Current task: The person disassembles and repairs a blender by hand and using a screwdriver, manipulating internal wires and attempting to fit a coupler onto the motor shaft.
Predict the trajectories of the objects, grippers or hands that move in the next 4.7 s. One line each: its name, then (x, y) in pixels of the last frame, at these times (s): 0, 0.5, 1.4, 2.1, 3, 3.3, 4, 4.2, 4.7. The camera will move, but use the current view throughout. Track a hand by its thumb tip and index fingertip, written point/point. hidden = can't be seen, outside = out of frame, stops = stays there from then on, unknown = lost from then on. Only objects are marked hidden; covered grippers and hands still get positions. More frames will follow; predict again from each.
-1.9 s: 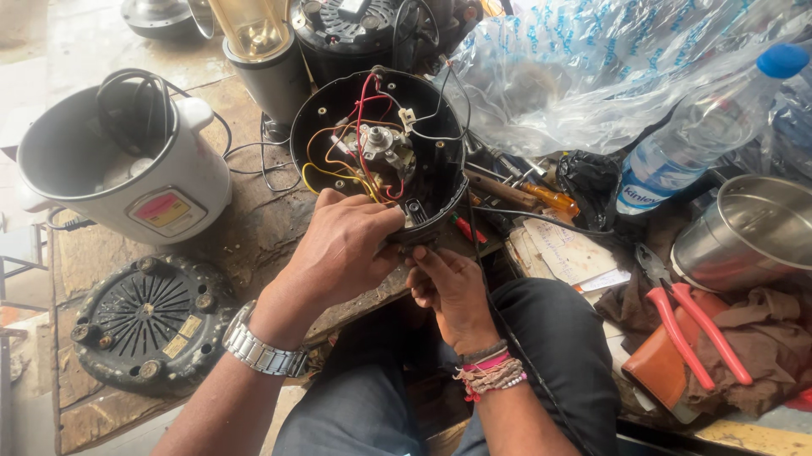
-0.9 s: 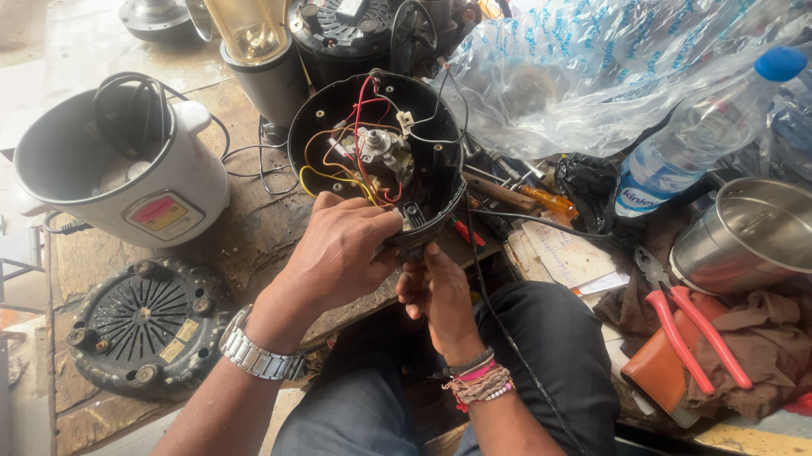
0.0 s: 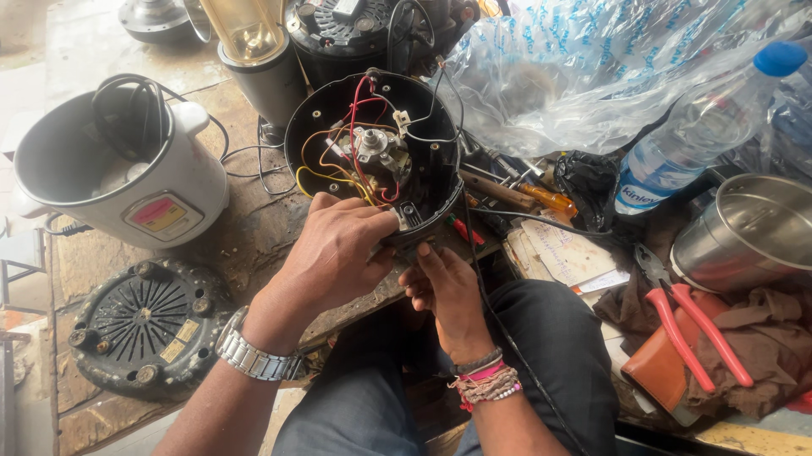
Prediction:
right hand: (425, 246)/(412, 258) (407, 255)/(429, 249) (406, 258)/(428, 252) (409, 249)/(411, 257) (400, 261)/(404, 283) (403, 251)/(398, 267) (437, 242)/(404, 262) (436, 242)/(403, 258) (415, 249)/(404, 270)

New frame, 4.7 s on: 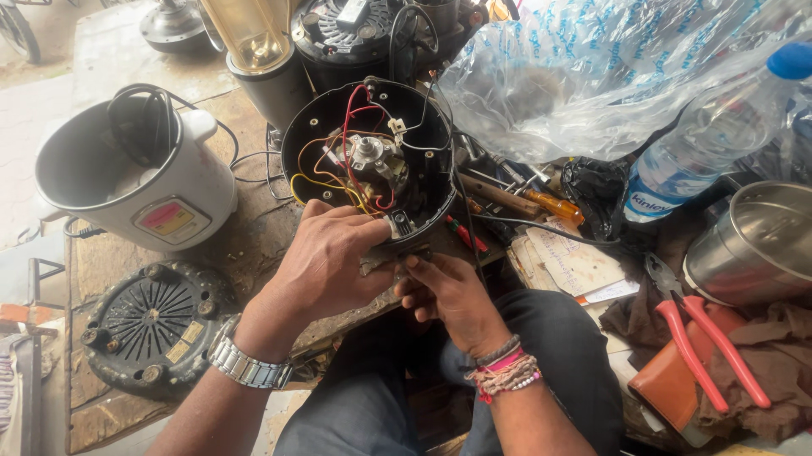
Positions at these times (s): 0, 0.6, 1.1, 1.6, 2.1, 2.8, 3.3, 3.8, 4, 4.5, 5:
black blender motor base: (369, 165) (370, 165) (370, 168) (369, 167) (370, 164) (371, 165) (370, 165) (368, 164) (367, 166) (395, 185) (382, 191)
black control knob: (411, 258) (418, 259) (417, 259) (414, 259) (399, 263) stops
left hand: (389, 275)/(379, 252) (390, 275)/(378, 253) (392, 270)/(381, 256) (391, 268)/(378, 252) (380, 262)/(386, 244) (381, 261)/(383, 247) (383, 266)/(375, 254) (386, 268)/(382, 248) (398, 263)/(376, 249) (385, 168)/(362, 188) (312, 138)/(329, 153)
right hand: (413, 256)/(402, 277) (403, 266)/(412, 270) (400, 266)/(415, 264) (401, 268)/(411, 271) (426, 251)/(394, 272) (415, 258)/(400, 273) (394, 268)/(395, 280) (382, 287)/(384, 285) (385, 283)/(389, 282) (404, 248)/(414, 248) (419, 242)/(429, 238)

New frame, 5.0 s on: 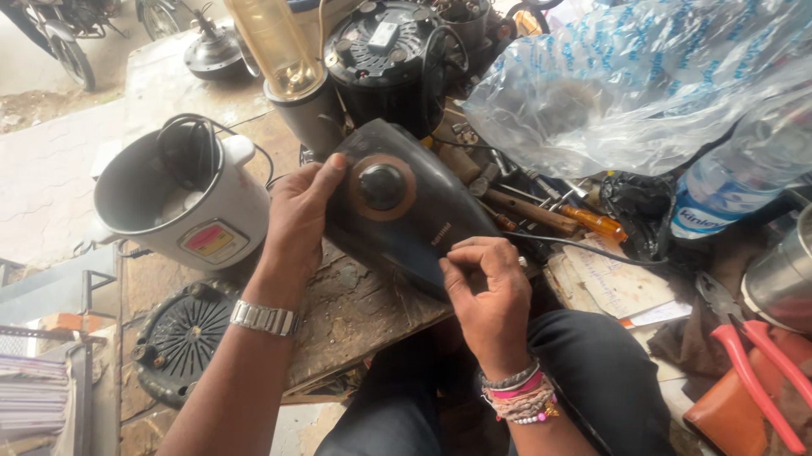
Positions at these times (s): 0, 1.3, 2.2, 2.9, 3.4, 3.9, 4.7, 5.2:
black control knob: (379, 185) (397, 182) (396, 182) (396, 183) (396, 182) (391, 180) stops
left hand: (337, 157)/(353, 171) (401, 196)/(385, 157) (410, 203)/(411, 162) (407, 209)/(412, 170) (407, 207)/(417, 161) (405, 208)/(406, 163) (405, 202)/(371, 167) (405, 195)/(364, 169)
right hand: (444, 261)/(454, 258) (403, 277)/(457, 192) (402, 279)/(455, 193) (401, 279)/(454, 193) (401, 278)/(455, 193) (399, 279)/(450, 192) (405, 280)/(449, 192) (405, 277)/(449, 192)

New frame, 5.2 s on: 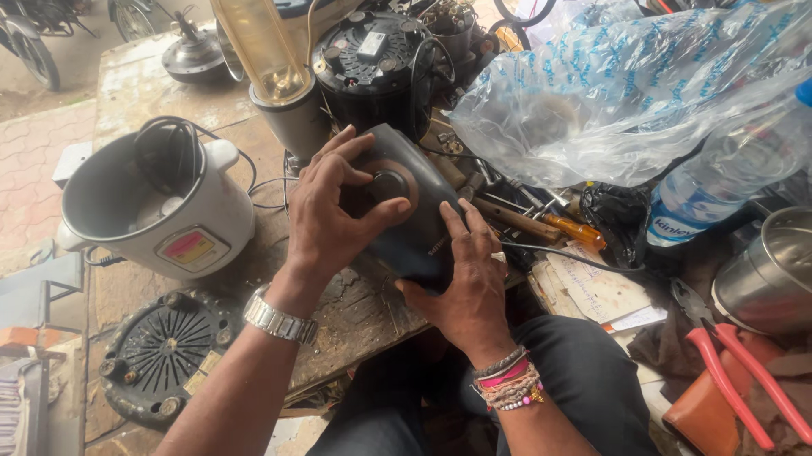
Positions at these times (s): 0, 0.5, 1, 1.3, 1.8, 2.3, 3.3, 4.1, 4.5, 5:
black blender motor base: (400, 209) (396, 212) (361, 200) (343, 198) (347, 195) (340, 184) stops
black control knob: (387, 189) (386, 192) (396, 224) (401, 242) (409, 270) hidden hidden hidden hidden hidden
red and green screwdriver: hidden hidden (474, 250) (474, 250) (474, 250) (474, 250) (471, 244) (497, 201) (597, 199) (568, 305)
left hand: (403, 206)/(364, 180) (373, 152)/(369, 147) (433, 253)/(423, 225) (413, 264)/(407, 241) (404, 241)/(397, 240) (392, 283)/(400, 228) (380, 286)/(393, 226) (381, 285)/(389, 232) (384, 279)/(384, 237) (386, 281)/(388, 234)
right hand: (403, 288)/(447, 204) (396, 287)/(451, 206) (386, 292)/(442, 219) (391, 300)/(429, 238) (388, 283)/(421, 268) (471, 273)/(475, 267) (485, 255)/(487, 246) (493, 191)/(521, 152) (556, 194)/(559, 194) (505, 278)/(517, 269)

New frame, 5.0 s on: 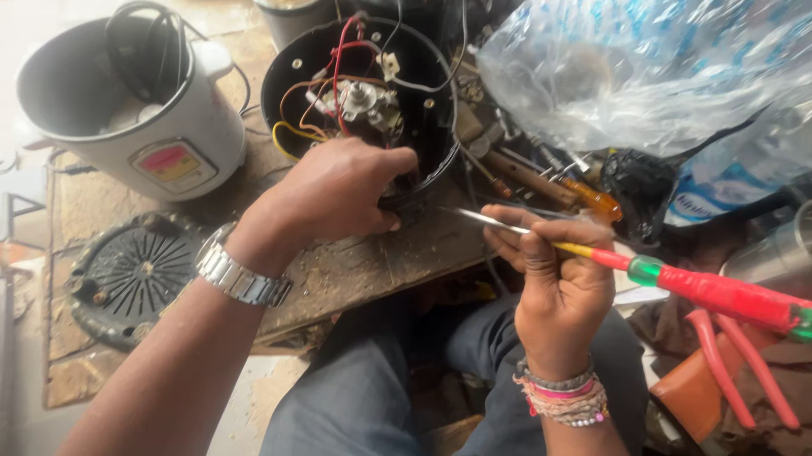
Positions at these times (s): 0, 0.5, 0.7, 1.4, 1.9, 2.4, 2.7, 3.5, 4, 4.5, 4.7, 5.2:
black control knob: hidden hidden hidden (397, 223) (397, 225) (396, 226) (406, 223) (286, 250) hidden hidden hidden (296, 266)
red and green screwdriver: (622, 262) (633, 175) (596, 90) (582, 139) (570, 156) (586, 139) (574, 139) (665, 99) (493, 114) stops
orange-handled screwdriver: (577, 189) (577, 189) (577, 189) (577, 189) (577, 189) (577, 189) (577, 189) hidden hidden (576, 185) (570, 181) (641, 207)
left hand: (394, 226)/(401, 176) (401, 238)/(412, 169) (401, 246)/(371, 224) (400, 224)/(415, 219) (403, 224)/(420, 226) (400, 230)/(416, 234) (387, 225)/(411, 222) (310, 255)/(268, 235) (394, 241)/(393, 176) (390, 229)/(397, 173) (387, 226)/(401, 184) (387, 224)/(396, 181)
right hand: (533, 232)/(546, 224) (543, 178)/(543, 173) (527, 114)/(520, 118) (523, 155)/(519, 153) (499, 163)/(501, 160) (520, 156)/(516, 152) (505, 162)/(502, 157) (594, 124)/(591, 118) (552, 128)/(545, 112) (598, 194)/(605, 178) (575, 201)/(583, 175) (659, 202)/(670, 192)

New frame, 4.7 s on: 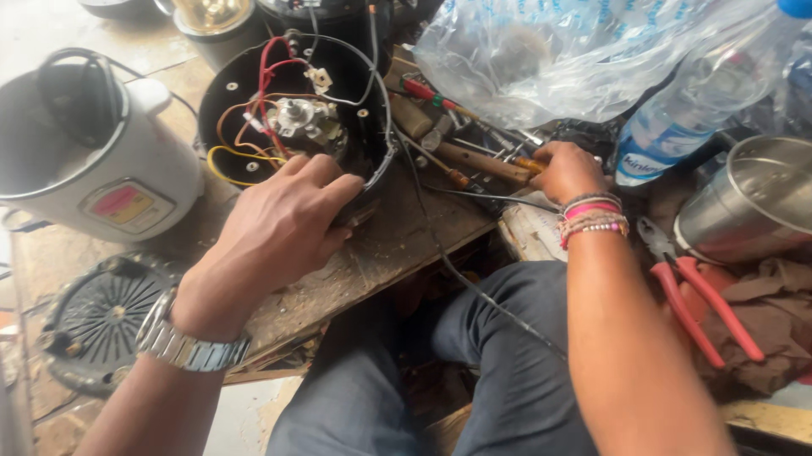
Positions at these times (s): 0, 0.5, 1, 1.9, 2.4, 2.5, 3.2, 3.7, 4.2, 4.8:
black blender motor base: (296, 127) (300, 134) (309, 128) (368, 184) (388, 206) (386, 202) stops
orange-handled screwdriver: (527, 163) (583, 181) (484, 312) (655, 245) (512, 109) (509, 89) (470, 61) (431, 23) (428, 56) (369, 10)
left hand: (344, 236)/(350, 193) (345, 234)/(347, 191) (366, 209)/(357, 177) (335, 107)/(346, 109) (359, 126)/(377, 135) (358, 124)/(376, 133) (358, 122)/(378, 127) (357, 127)/(375, 126) (357, 125)/(376, 119) (366, 116)/(385, 121)
right hand: (535, 182)/(538, 156) (599, 171)/(610, 160) (483, 334)/(475, 304) (731, 280)/(743, 235) (558, 103)/(611, 11) (557, 87)/outside (538, 101)/outside outside outside/(558, 42) outside

